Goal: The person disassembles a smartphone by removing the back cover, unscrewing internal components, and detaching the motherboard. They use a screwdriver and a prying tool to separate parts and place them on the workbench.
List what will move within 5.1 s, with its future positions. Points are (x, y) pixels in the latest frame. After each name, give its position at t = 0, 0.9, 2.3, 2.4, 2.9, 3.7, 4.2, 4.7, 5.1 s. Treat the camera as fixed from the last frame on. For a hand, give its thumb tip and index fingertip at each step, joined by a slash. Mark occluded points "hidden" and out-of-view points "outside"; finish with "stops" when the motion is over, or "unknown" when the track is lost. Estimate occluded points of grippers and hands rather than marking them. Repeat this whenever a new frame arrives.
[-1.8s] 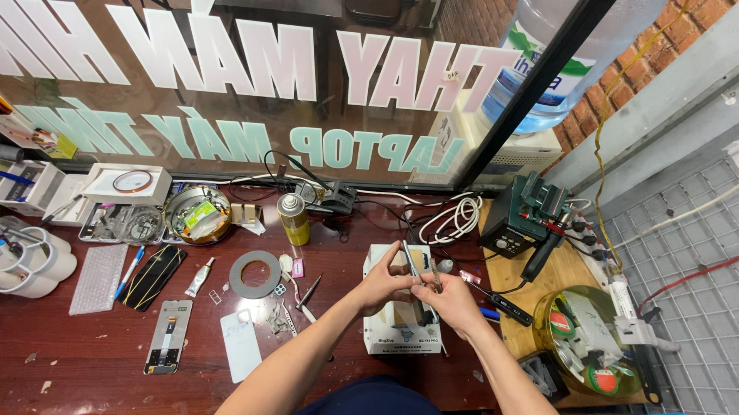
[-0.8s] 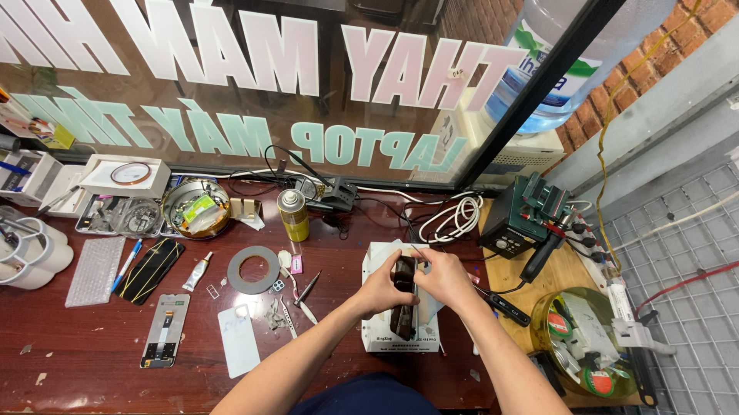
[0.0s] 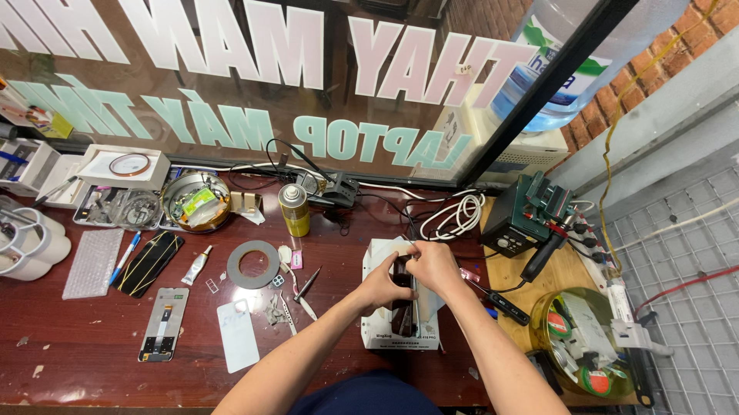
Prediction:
opened light-blue smartphone: (404, 296) (385, 291) (377, 302) (377, 303) (378, 303) (376, 301) (377, 305) (380, 303) (359, 282)
small red-capped screwdriver: hidden (439, 338) (418, 277) (420, 274) (412, 264) (401, 271) (394, 269) (393, 258) (392, 248)
flat metal prying blade: (412, 247) (455, 315) hidden hidden hidden hidden hidden (453, 335) (453, 335)
left hand: (414, 299)/(395, 253) (376, 271)/(401, 282) (369, 284)/(392, 296) (369, 284)/(392, 295) (369, 284)/(392, 294) (370, 283)/(391, 293) (372, 284)/(392, 294) (375, 284)/(393, 295) (350, 264)/(368, 273)
right hand: (413, 263)/(411, 252) (452, 312)/(453, 314) (418, 276)/(424, 262) (420, 270)/(425, 256) (415, 262)/(421, 247) (405, 276)/(396, 261) (401, 277)/(387, 260) (403, 280)/(387, 260) (392, 256)/(382, 234)

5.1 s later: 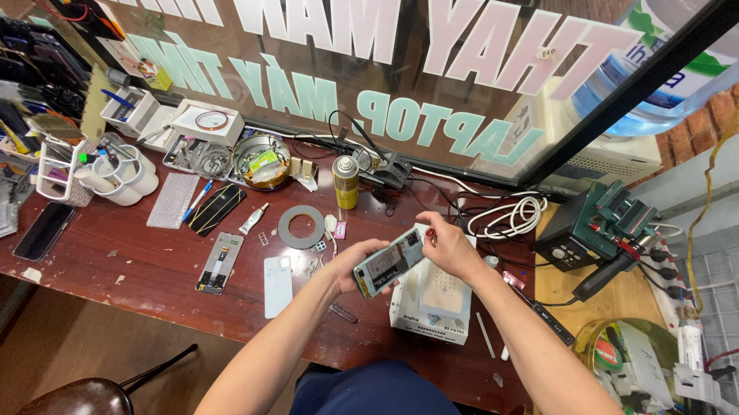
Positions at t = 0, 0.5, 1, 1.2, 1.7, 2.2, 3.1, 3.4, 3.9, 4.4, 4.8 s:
opened light-blue smartphone: (390, 262) (306, 264) (287, 256) (296, 256) (310, 258) (312, 260) (298, 247) (304, 248) (303, 243) (268, 237) (264, 248)
small red-capped screwdriver: (430, 235) (379, 278) (374, 283) (374, 279) (340, 231) (343, 232) (374, 252) (358, 234) (372, 241) (341, 261) (327, 237)
left hand: (385, 242)/(401, 255) (296, 246)/(318, 253) (284, 238)/(301, 250) (293, 237)/(310, 249) (307, 238)/(324, 252) (314, 244)/(322, 253) (285, 231)/(312, 238) (294, 230)/(318, 241) (294, 227)/(316, 237) (255, 223)/(278, 228) (250, 236)/(274, 238)
right hand: (428, 243)/(422, 219) (372, 249)/(375, 240) (370, 255)/(374, 251) (366, 248)/(371, 242) (334, 231)/(339, 213) (339, 230)/(346, 213) (370, 249)/(371, 245) (352, 234)/(355, 224) (363, 240)/(364, 234) (342, 258)/(344, 254) (322, 256)/(324, 251)

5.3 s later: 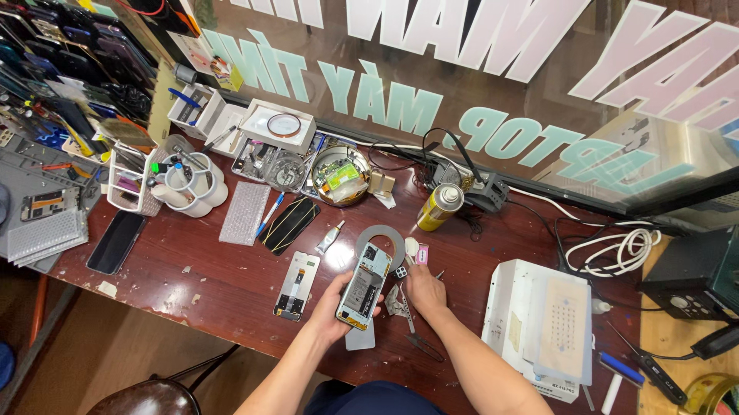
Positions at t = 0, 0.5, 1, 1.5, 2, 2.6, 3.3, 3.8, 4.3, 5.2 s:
opened light-blue smartphone: (364, 286) (384, 286) (417, 292) (432, 302) (431, 300) (425, 293) (432, 304) (433, 306) (428, 300) (423, 293)
small red-capped screwdriver: (411, 262) (461, 284) (470, 281) (474, 290) (469, 290) (479, 285) (464, 289) (465, 288) (468, 286) (444, 267)
left hand: (350, 271)/(374, 275) (373, 270)/(397, 276) (406, 275)/(430, 284) (427, 285)/(442, 291) (423, 282)/(441, 291) (413, 273)/(439, 282) (434, 300)/(441, 288) (434, 302)/(441, 287) (436, 308)/(427, 259) (435, 305)/(426, 260)
right hand: (410, 277)/(413, 274) (455, 278)/(456, 275) (460, 273)/(468, 257) (466, 279)/(475, 265) (465, 279)/(472, 267) (469, 277)/(470, 264) (436, 287)/(452, 255) (438, 290)/(449, 254) (447, 284)/(456, 250) (446, 278)/(446, 258)

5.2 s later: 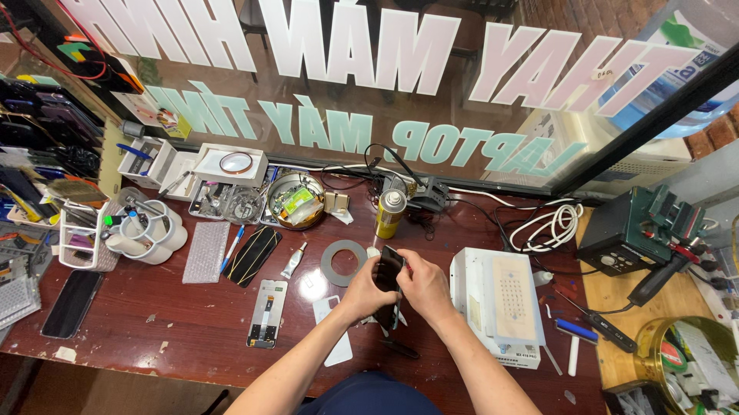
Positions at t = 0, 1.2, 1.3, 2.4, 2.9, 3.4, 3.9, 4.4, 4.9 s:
opened light-blue smartphone: (387, 288) (369, 275) (396, 282) (455, 293) (448, 299) (422, 289) (412, 278) stops
small red-capped screwdriver: (398, 258) (397, 306) (424, 325) stops
flat metal prying blade: (552, 360) (552, 360) (552, 360) (557, 330) (502, 278) (458, 273) (423, 293) (420, 290) (432, 278)
left hand: (399, 296)/(386, 259) (379, 280)/(347, 234) (403, 286)/(376, 235) (467, 299)/(438, 239) (460, 302)/(433, 246) (437, 292)/(411, 244) (426, 275)/(406, 239) (425, 271)/(406, 234) (430, 279)/(409, 233)
right hand: (402, 268)/(400, 251) (398, 297)/(399, 290) (450, 276)/(450, 269) (553, 342)/(557, 337) (491, 276)/(494, 272) (447, 269)/(452, 267) (419, 275)/(423, 278) (417, 272)/(420, 273) (425, 270)/(430, 271)

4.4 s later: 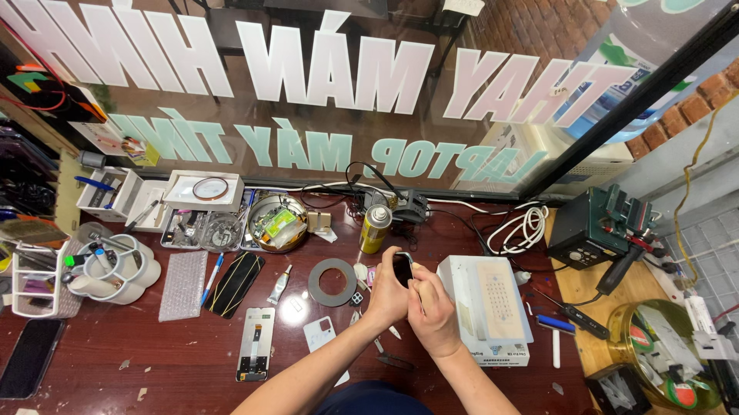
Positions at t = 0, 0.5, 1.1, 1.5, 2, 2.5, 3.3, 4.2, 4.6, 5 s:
opened light-blue smartphone: (406, 285) (406, 289) (407, 284) (404, 287) (419, 299) (396, 304) (396, 304) (380, 313) (371, 314) (368, 313)
flat metal prying blade: (419, 300) (428, 287) (443, 285) (428, 295) (466, 272) (454, 278) (463, 278) (418, 323) (419, 333) (420, 334)
left hand: (417, 281)/(395, 246) (423, 288)/(397, 245) (425, 288)/(394, 245) (420, 284)/(394, 248) (407, 302)/(410, 249) (384, 280)/(422, 286) (382, 282)/(421, 287) (366, 290)/(402, 292) (357, 289)/(392, 290) (355, 288)/(390, 291)
right hand: (413, 283)/(416, 283) (419, 279)/(424, 280) (430, 276)/(432, 278) (416, 284)/(423, 285) (460, 267)/(460, 265) (440, 271)/(432, 266) (448, 269)/(447, 267) (418, 339)/(418, 333) (426, 327)/(427, 322) (427, 339)/(424, 332)

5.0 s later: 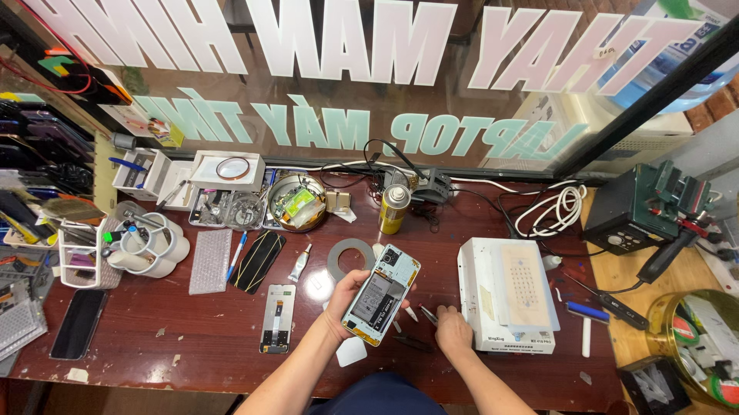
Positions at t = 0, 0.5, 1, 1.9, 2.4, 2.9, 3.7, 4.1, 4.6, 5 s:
opened light-blue smartphone: (381, 295) (401, 295) (477, 312) (497, 304) (501, 305) (510, 299) stops
small red-capped screwdriver: (431, 316) (481, 290) (696, 308) (716, 288) (684, 284) (672, 281) (655, 283) (667, 285) stops
left hand: (368, 270)/(404, 274) (393, 269)/(424, 285) (483, 297)/(486, 304) (489, 292)/(486, 284) (493, 292)/(491, 284) (520, 332)/(495, 283) (512, 325)/(495, 292) (511, 325)/(495, 293) (506, 323)/(494, 290) (506, 321)/(493, 289)
right hand: (444, 323)/(442, 316) (474, 284)/(473, 282) (550, 280)/(566, 268) (545, 272)/(550, 260) (533, 270)/(539, 268) (526, 274)/(527, 261) (530, 264)/(515, 259) (530, 267)/(518, 261) (535, 274)/(524, 266) (539, 274)/(524, 261)

